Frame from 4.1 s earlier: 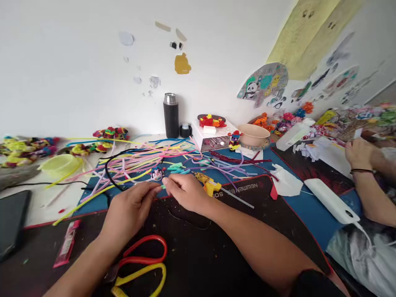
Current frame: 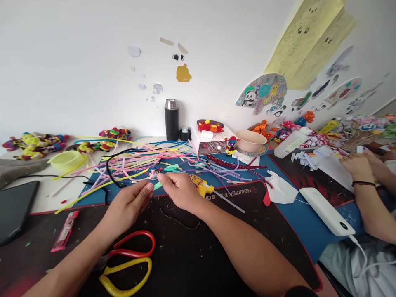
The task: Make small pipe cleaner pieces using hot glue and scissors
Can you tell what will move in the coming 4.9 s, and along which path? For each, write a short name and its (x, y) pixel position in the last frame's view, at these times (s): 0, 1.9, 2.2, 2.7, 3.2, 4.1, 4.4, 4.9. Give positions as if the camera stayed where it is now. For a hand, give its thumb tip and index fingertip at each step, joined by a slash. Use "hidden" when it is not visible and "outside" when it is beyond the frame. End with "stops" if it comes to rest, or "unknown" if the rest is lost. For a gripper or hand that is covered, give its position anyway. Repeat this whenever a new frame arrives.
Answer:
small mint-green pipe cleaner piece: (157, 186) hidden (167, 179) (174, 185) (174, 186) stops
right hand: (157, 175)/(171, 190) (187, 146)/(183, 165) (190, 144)/(186, 163) (187, 146)/(183, 164) (186, 146)/(183, 165) (185, 147)/(182, 166) stops

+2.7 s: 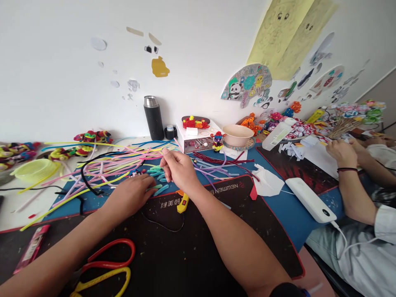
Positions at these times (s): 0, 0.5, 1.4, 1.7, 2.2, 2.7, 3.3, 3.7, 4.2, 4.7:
bunch of pink, yellow and purple pipe cleaners: (116, 164) (116, 164) (116, 164) (116, 164) (116, 164) (121, 165) (124, 162) (126, 161) stops
left hand: (155, 187)/(154, 190) (164, 180)/(166, 186) (152, 170)/(152, 176) (155, 174)/(155, 180) (154, 169)/(155, 174) (126, 152)/(127, 152) unknown
right hand: (162, 146)/(162, 166) (162, 147)/(161, 166) (159, 148)/(160, 168) (160, 148)/(160, 168) (157, 150)/(158, 170) (151, 157)/(154, 176) (135, 179)/(147, 192) (129, 190)/(146, 196) (124, 199)/(142, 201) (120, 206)/(139, 204)

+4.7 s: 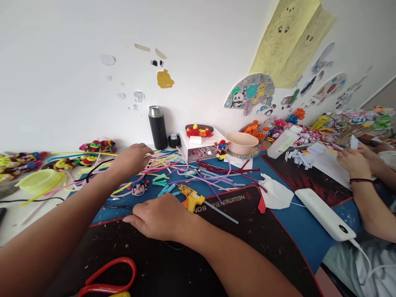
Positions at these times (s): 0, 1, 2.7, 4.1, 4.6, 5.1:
right hand: (122, 221)/(141, 218) (118, 224)/(137, 219) (122, 230)/(135, 224) (123, 235)/(134, 228) stops

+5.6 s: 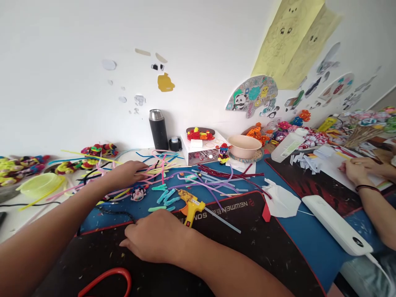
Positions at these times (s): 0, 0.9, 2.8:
bunch of pink, yellow and purple pipe cleaners: (139, 175) (115, 179) (115, 179)
long blue pipe cleaner: (78, 159) (78, 159) (104, 147)
left hand: (149, 173)/(149, 167) (145, 155)/(144, 155) (77, 156)/(83, 150)

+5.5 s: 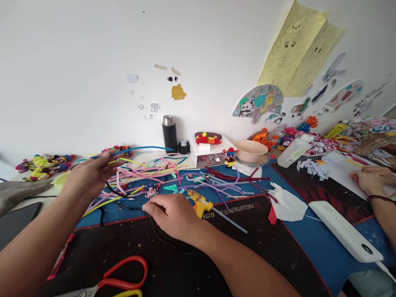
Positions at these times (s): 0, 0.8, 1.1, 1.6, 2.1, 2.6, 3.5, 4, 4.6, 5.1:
bunch of pink, yellow and purple pipe cleaners: (141, 175) (141, 175) (149, 173) (151, 174) stops
long blue pipe cleaner: (127, 151) (161, 159) (161, 159) (161, 159) hidden hidden hidden hidden hidden hidden
short blue pipe cleaner: (175, 159) (175, 159) (175, 159) (175, 159) (175, 159) (174, 156) (172, 151) (174, 159) (168, 159) (155, 142)
right hand: (143, 205)/(147, 217) (133, 231)/(145, 228) (134, 231)/(146, 227) (133, 233)/(145, 228) (133, 234)/(143, 228) (132, 237)/(142, 235) (139, 238)/(144, 239) (137, 239)/(144, 239) stops

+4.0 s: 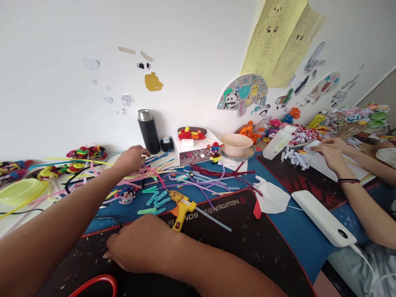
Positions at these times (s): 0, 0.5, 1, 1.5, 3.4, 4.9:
short blue pipe cleaner: (157, 158) (150, 158) (131, 140) (119, 140) hidden hidden
left hand: (147, 157)/(150, 159) (149, 152)/(149, 154) (135, 141)/(134, 139) (128, 146)/(120, 146) unknown
right hand: (106, 255)/(117, 253) (105, 256)/(114, 253) (107, 257)/(117, 253) (107, 260)/(118, 253) (93, 270)/(110, 256) (103, 260)/(108, 269)

